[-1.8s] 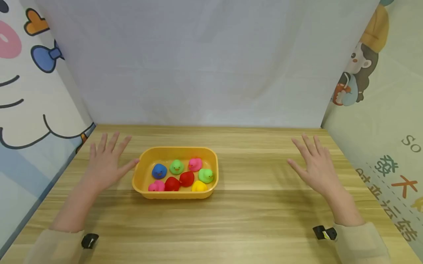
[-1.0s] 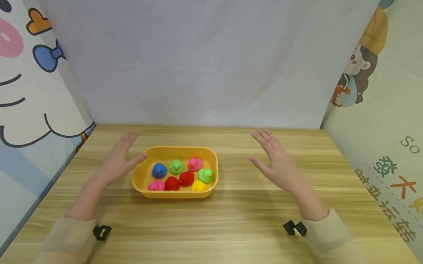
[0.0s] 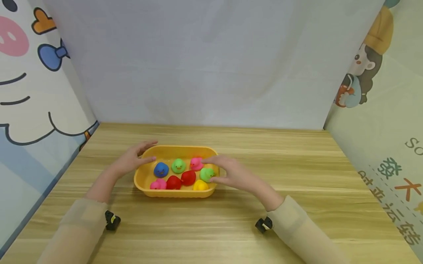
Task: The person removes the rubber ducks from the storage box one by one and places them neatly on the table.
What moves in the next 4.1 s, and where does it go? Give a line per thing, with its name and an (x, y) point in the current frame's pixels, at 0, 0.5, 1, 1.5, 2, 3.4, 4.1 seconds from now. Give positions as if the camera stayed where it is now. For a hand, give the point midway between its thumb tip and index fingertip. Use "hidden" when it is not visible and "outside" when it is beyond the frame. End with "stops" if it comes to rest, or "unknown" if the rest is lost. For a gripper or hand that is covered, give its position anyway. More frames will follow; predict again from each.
yellow rubber duck: (201, 186) (201, 186) (201, 186) (199, 186) (198, 185) (216, 168) (237, 151)
right hand: (203, 170) (198, 181) (198, 184) (198, 183) (198, 183) (215, 164) (234, 149)

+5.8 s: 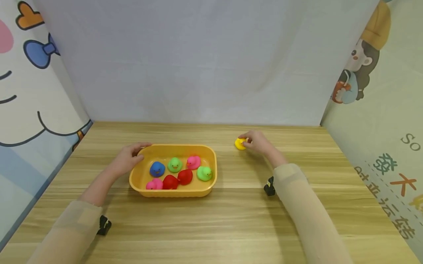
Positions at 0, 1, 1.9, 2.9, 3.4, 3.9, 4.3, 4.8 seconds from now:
right hand: (236, 140) (239, 136) (234, 129) (217, 144) (205, 157) (201, 165) (201, 168) (201, 169)

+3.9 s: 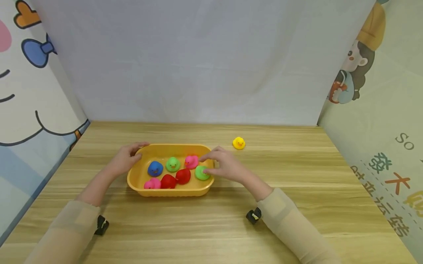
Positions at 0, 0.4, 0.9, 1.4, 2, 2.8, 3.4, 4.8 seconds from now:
green rubber duck: (202, 172) (202, 172) (202, 172) (202, 173) (201, 169) (206, 161) (223, 154) (257, 140)
right hand: (200, 165) (199, 167) (199, 169) (200, 169) (199, 165) (204, 159) (220, 151) (252, 138)

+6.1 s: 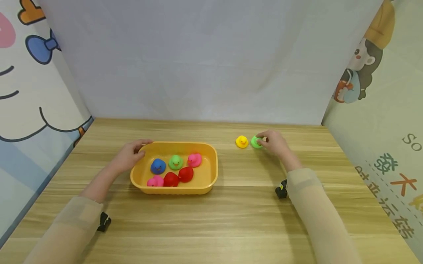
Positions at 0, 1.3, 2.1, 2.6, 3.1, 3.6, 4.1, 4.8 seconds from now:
right hand: (252, 139) (254, 133) (255, 126) (249, 124) (242, 125) (231, 132) (215, 142) (196, 159)

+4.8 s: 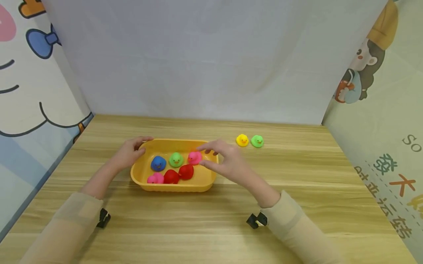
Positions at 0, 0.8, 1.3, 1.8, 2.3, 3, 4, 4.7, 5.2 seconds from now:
red rubber duck: (186, 172) (186, 172) (186, 172) (186, 172) (186, 172) (188, 173) (198, 153) (217, 138) (232, 131)
right hand: (197, 156) (186, 164) (185, 167) (182, 169) (182, 169) (184, 170) (196, 151) (216, 138) (230, 133)

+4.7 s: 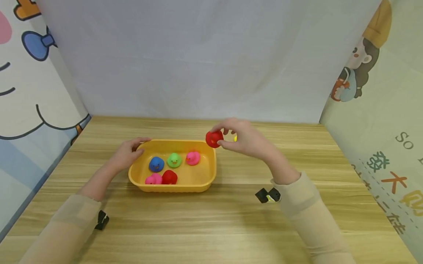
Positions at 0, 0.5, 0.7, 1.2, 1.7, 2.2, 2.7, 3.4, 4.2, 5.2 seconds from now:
red rubber duck: (214, 139) (228, 132) (234, 131) (247, 128) (259, 127) (266, 128) (271, 132) (272, 137) (271, 142) (270, 142)
right hand: (213, 139) (227, 133) (234, 132) (246, 130) (257, 129) (264, 130) (268, 133) (269, 138) (266, 141) (267, 140)

